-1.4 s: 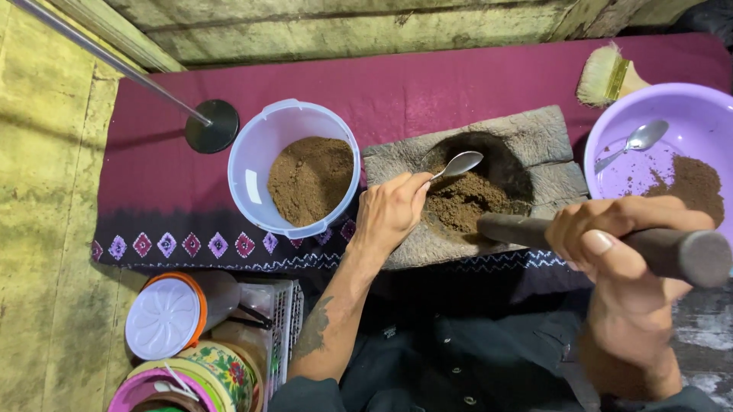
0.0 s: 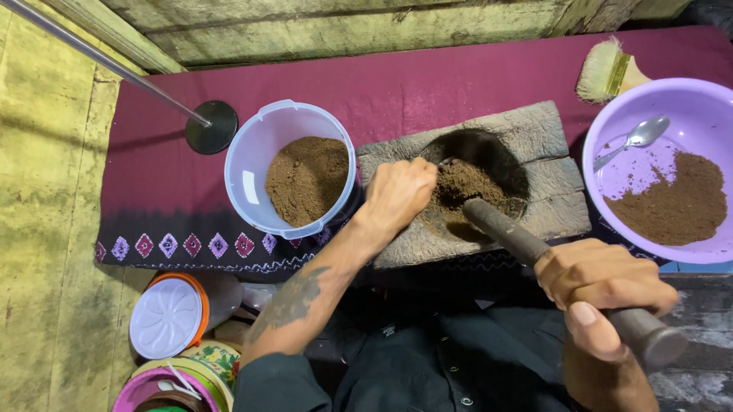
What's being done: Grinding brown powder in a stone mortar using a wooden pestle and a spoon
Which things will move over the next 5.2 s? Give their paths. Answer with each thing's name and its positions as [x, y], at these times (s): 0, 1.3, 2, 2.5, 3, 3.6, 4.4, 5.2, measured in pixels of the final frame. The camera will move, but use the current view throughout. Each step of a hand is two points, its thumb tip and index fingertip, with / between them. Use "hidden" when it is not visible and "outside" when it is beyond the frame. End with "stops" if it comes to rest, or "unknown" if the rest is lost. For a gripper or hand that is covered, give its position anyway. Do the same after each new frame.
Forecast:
dark wooden pestle: [525, 246] [519, 228] [499, 242] [483, 235] [574, 229] [546, 220] [514, 230] [460, 229]
left hand: [428, 170]/[421, 177] [421, 183]/[424, 172] [419, 182]/[422, 174] [414, 184]/[415, 177] [425, 167]/[424, 179] [428, 190]/[431, 177] [422, 183]/[426, 176] [423, 189]/[429, 181]
right hand: [574, 308]/[586, 314] [563, 234]/[574, 260] [526, 257]/[547, 280] [504, 263]/[515, 285] [623, 293]/[628, 303] [591, 221]/[612, 244] [564, 233]/[567, 256] [468, 266]/[479, 283]

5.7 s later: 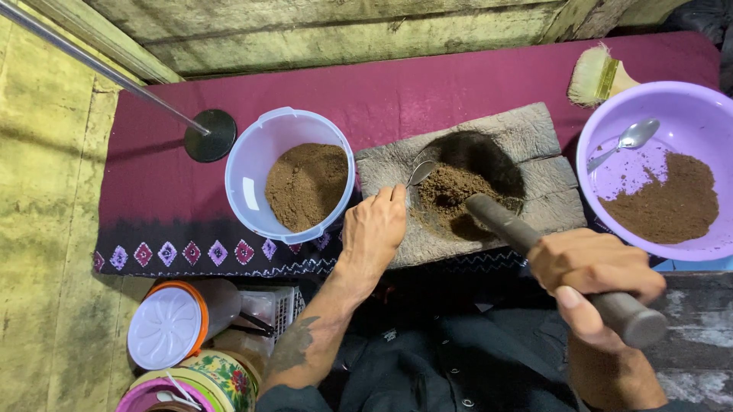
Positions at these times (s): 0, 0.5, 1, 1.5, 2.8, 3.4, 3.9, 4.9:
dark wooden pestle: [521, 238] [560, 240] [551, 216] [511, 219] [462, 227] [458, 226] [534, 241] [508, 223]
metal spoon: [418, 175] [434, 179] [451, 183] [448, 178] [448, 177] [445, 173] [444, 174] [441, 177]
left hand: [391, 200]/[397, 201] [438, 182]/[435, 189] [425, 198]/[426, 197] [422, 193]/[425, 190] [423, 195]/[424, 192] [419, 194]/[424, 188] [401, 189]/[403, 190] [417, 196]/[419, 192]
right hand: [558, 293]/[567, 303] [597, 306]/[609, 314] [585, 222]/[619, 251] [545, 224]/[546, 246] [472, 268]/[485, 281] [463, 271]/[472, 288] [565, 310]/[578, 314] [522, 229]/[563, 256]

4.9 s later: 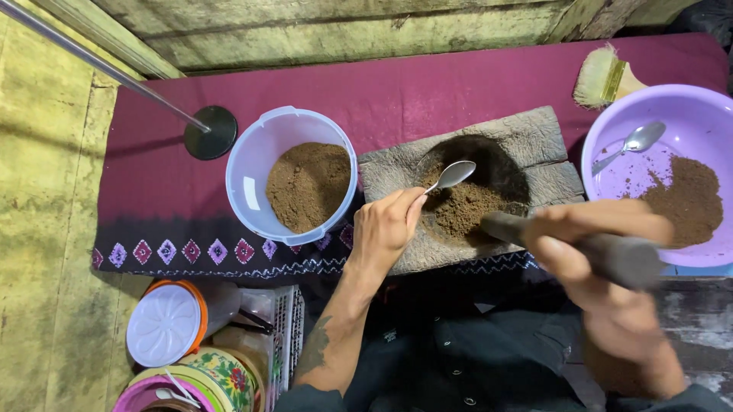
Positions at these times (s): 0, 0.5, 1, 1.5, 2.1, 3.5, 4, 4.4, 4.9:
dark wooden pestle: [518, 231] [518, 238] [481, 237] [496, 246] [531, 250] [500, 230] [476, 227] [489, 243] [457, 231]
metal spoon: [447, 179] [449, 179] [450, 179] [447, 173] [424, 175] [448, 182] [451, 180] [447, 175] [445, 172]
left hand: [422, 198]/[424, 193] [423, 199]/[425, 191] [423, 201]/[428, 193] [422, 194]/[424, 187] [402, 196]/[403, 199] [425, 200]/[422, 203] [425, 199]/[424, 200] stops
right hand: [533, 239]/[574, 266] [561, 236]/[563, 249] [489, 267]/[503, 291] [543, 265]/[546, 284] [572, 309]/[580, 317] [522, 246]/[538, 270] [491, 245]/[510, 267] [517, 245]/[526, 273] [462, 270]/[474, 290]

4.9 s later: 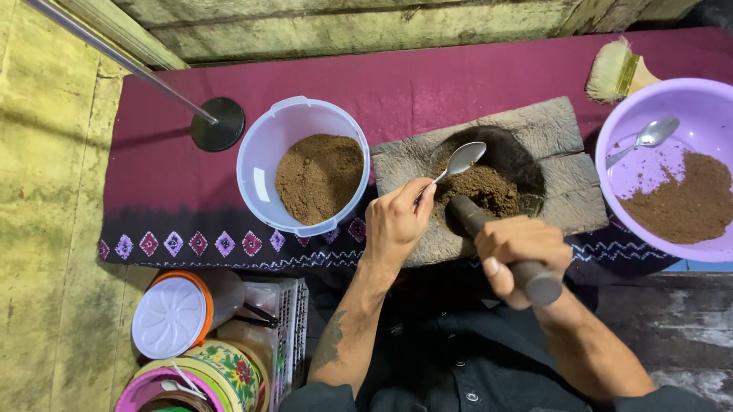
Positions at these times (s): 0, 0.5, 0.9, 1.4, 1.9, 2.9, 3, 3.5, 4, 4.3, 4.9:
dark wooden pestle: [474, 220] [470, 205] [514, 225] [565, 242] [579, 242] [500, 209] [498, 215] [531, 222] [515, 232] [478, 218] [591, 219]
metal spoon: [457, 162] [458, 165] [445, 162] hidden hidden [463, 166] [461, 164] [462, 165] [462, 166] [462, 167] [482, 171]
left hand: [431, 190]/[432, 187] [432, 189]/[432, 186] [423, 183]/[423, 190] [474, 183]/[466, 192] [439, 170]/[435, 198] [442, 181]/[434, 185] [440, 177]/[434, 182] [440, 177]/[433, 181] [440, 178]/[435, 182] [440, 180]/[433, 184] [455, 167]/[454, 176]
right hand: [479, 258]/[491, 278] [483, 244]/[492, 259] [540, 262]/[550, 280] [598, 302]/[606, 313] [614, 304]/[624, 315] [523, 209]/[537, 231] [515, 238]/[528, 257] [586, 222]/[584, 242] [551, 255]/[565, 272] [490, 259]/[500, 275] [626, 286]/[642, 306]

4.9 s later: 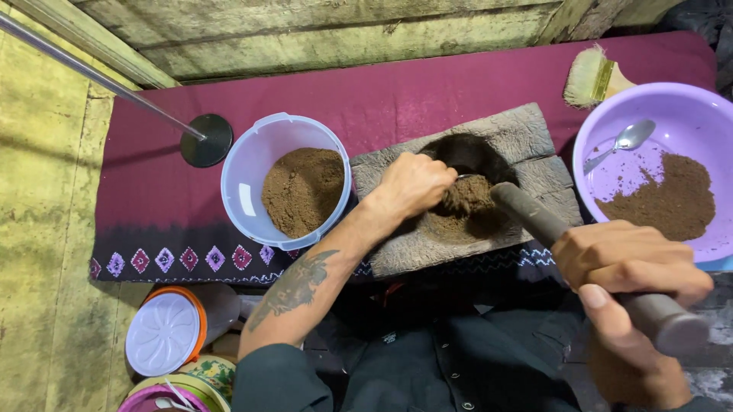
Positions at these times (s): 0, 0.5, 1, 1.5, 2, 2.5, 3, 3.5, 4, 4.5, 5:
dark wooden pestle: [545, 225] [543, 227] [497, 224] [497, 236] [483, 250] [448, 234] [481, 227] [501, 228] [498, 249] [523, 249] [514, 239]
metal spoon: [463, 177] [447, 176] [430, 174] [428, 169] [430, 171] [429, 173] [431, 172] [429, 170] [431, 165] [463, 203] [444, 156]
left hand: [436, 174]/[435, 183] [412, 191]/[410, 200] [412, 187]/[401, 189] [411, 182]/[399, 188] [411, 185]/[401, 188] [410, 188]/[402, 190] [411, 182]/[400, 187] [410, 181]/[398, 186] [410, 173]/[409, 189] [445, 199]/[437, 206] [433, 174]/[427, 172]
right hand: [577, 289]/[596, 308] [584, 276]/[599, 297] [529, 237]/[536, 252] [530, 260]/[556, 284] [511, 268]/[524, 295] [459, 268]/[471, 285] [486, 261]/[499, 276] [491, 276]/[519, 299] [520, 303]/[543, 316] [558, 301]/[573, 316] [543, 299]/[565, 310]

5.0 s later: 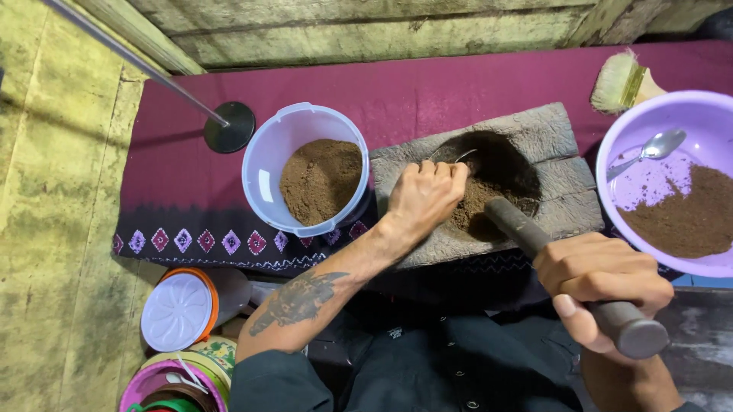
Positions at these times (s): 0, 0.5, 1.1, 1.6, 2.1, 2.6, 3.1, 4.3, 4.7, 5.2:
dark wooden pestle: [530, 237] [542, 239] [571, 242] [549, 231] [498, 222] [488, 217] [504, 234] [472, 224] [537, 249] [538, 246]
left hand: [452, 173]/[445, 170] [438, 174]/[433, 200] [452, 186]/[441, 194] [443, 177]/[433, 184] [438, 172]/[427, 180] [439, 172]/[428, 180] [437, 172]/[425, 177] [434, 176]/[430, 182] [466, 178]/[452, 193] [452, 189]/[435, 211]
right hand: [556, 297]/[577, 311] [574, 296]/[591, 308] [616, 303]/[625, 317] [587, 259]/[606, 286] [518, 236]/[536, 264] [514, 226]/[523, 247] [538, 247]/[564, 273] [483, 267]/[486, 282] [568, 318]/[578, 329] [568, 308]/[581, 319]

